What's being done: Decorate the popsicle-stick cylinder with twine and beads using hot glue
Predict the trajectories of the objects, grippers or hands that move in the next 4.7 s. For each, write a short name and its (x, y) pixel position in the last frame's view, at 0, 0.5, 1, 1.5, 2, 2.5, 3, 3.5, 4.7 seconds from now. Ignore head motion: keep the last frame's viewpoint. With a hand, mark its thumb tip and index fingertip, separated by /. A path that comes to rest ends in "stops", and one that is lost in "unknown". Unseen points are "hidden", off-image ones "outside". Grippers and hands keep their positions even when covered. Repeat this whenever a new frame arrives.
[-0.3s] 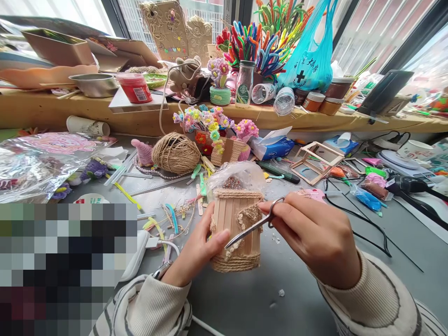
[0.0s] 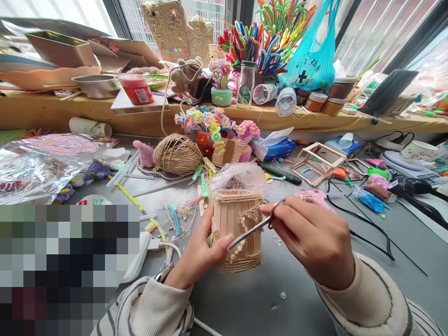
twine-wrapped popsicle-stick cylinder: (237, 231) (236, 231) (238, 236) (239, 236) (240, 236) (240, 232) (217, 215) (193, 197) (194, 197)
small silver scissors: (256, 227) (260, 228) (268, 234) (269, 233) (269, 234) (268, 224) (294, 195) (281, 211) (251, 243)
right hand: (268, 211)/(266, 213) (271, 208)/(262, 210) (269, 215)/(262, 213) (270, 214)/(264, 212) (272, 214)/(263, 212) (271, 211)/(263, 209) (295, 191)/(287, 189) (279, 213)/(284, 222) (258, 227)/(255, 228)

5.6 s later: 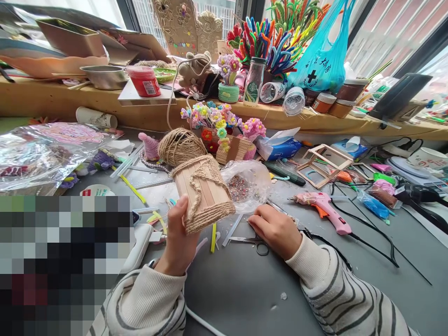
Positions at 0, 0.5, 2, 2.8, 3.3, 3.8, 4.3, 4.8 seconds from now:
twine-wrapped popsicle-stick cylinder: (202, 192) (205, 193) (233, 228) (198, 193) (202, 195) (203, 195) (207, 199) (220, 213)
pink hot glue gun: (323, 206) (323, 206) (323, 206) (323, 206) (323, 206) (323, 206) (319, 203) (329, 181)
left hand: (188, 192)/(201, 181) (190, 194)/(199, 184) (218, 225)/(229, 192) (176, 194)/(194, 180) (176, 194)/(194, 177) (181, 195)/(195, 178) (189, 198)/(207, 189) (209, 214)/(213, 187)
right hand: (252, 219)/(251, 224) (253, 220)/(250, 223) (266, 210)/(256, 200) (270, 232)/(263, 228) (252, 257)/(245, 255) (254, 259)/(249, 257) (313, 210)/(333, 219) (323, 191)/(332, 191)

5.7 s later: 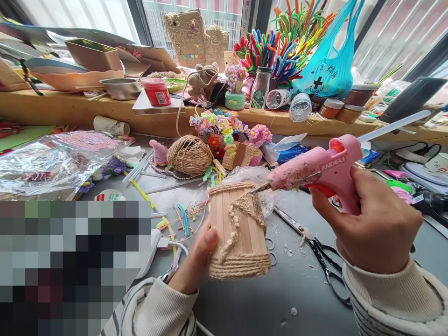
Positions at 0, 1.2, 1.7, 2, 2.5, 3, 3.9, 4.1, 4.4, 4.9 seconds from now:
twine-wrapped popsicle-stick cylinder: (237, 231) (238, 231) (238, 231) (238, 228) (239, 225) (238, 224) (210, 208) (204, 204) (206, 202) (214, 205)
pink hot glue gun: (323, 171) (326, 170) (330, 169) (337, 171) (337, 174) (335, 174) (334, 201) (328, 210) (325, 219) (325, 219)
left hand: (217, 225)/(234, 199) (219, 224)/(235, 197) (221, 224)/(236, 199) (223, 222)/(229, 195) (223, 221)/(230, 201) (225, 217)/(231, 196) unknown
right hand: (309, 185)/(336, 171) (311, 187)/(334, 171) (312, 187)/(341, 171) (315, 187)/(342, 174) (314, 190)/(346, 165) (315, 188)/(343, 172) (324, 208)/(339, 203) (319, 213)/(332, 212) (302, 226)/(301, 219) (264, 269)/(255, 263)

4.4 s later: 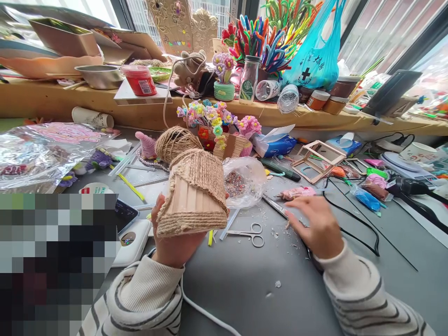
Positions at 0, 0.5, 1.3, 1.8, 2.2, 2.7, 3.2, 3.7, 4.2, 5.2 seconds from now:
twine-wrapped popsicle-stick cylinder: (194, 192) (202, 194) (204, 195) (205, 196) (205, 196) (205, 196) (205, 196) (206, 199) (223, 220) (227, 224)
left hand: (156, 189)/(180, 173) (172, 191)/(201, 182) (173, 193)/(202, 187) (175, 193)/(203, 185) (174, 193)/(202, 186) (177, 194)/(203, 186) (175, 193)/(203, 186) (174, 195)/(204, 190) (208, 219)/(217, 184) (211, 222)/(224, 188)
right hand: (286, 211)/(285, 205) (251, 251)/(243, 246) (247, 245)/(242, 243) (247, 245)/(240, 242) (246, 245)/(241, 243) (243, 246)/(240, 244) (244, 245)/(239, 245) (254, 234)/(249, 231) (274, 197)/(267, 192) (252, 204)/(250, 197)

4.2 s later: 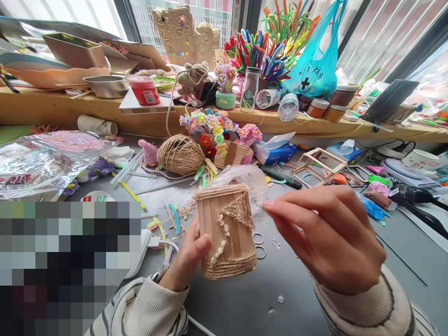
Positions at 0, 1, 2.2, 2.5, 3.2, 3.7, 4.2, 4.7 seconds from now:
left hand: (210, 232)/(219, 193) (213, 235)/(226, 197) (214, 235)/(226, 199) (213, 235)/(223, 197) (207, 230)/(229, 196) (208, 230)/(229, 195) stops
right hand: (277, 210)/(270, 205) (255, 217)/(253, 209) (260, 216)/(253, 209) (255, 218)/(253, 209) (246, 262)/(241, 205) (245, 254)/(240, 204) (245, 250)/(241, 206) (243, 249)/(240, 205)

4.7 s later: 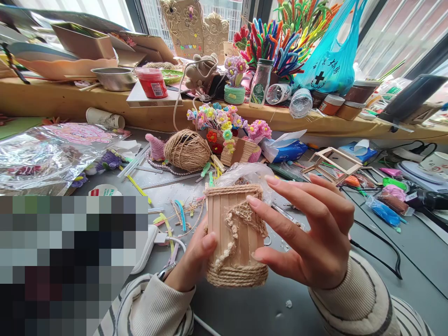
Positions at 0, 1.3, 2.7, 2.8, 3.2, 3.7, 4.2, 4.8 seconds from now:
twine-wrapped popsicle-stick cylinder: (236, 235) (236, 236) (184, 207) (184, 209) (125, 193) (115, 159) (157, 167) (179, 168)
left hand: (219, 229)/(239, 190) (219, 230)/(239, 193) (153, 228)/(174, 200) (142, 231)/(173, 195) (144, 192)/(174, 178) (109, 172)/(154, 144) (143, 168)/(179, 156) (152, 167)/(191, 157)
right hand: (259, 254)/(253, 205) (264, 256)/(254, 203) (390, 148)/(380, 155) (407, 145)/(385, 157) (433, 125)/(441, 159) outside/(417, 164) (347, 154)/(359, 178) (285, 189)/(292, 197)

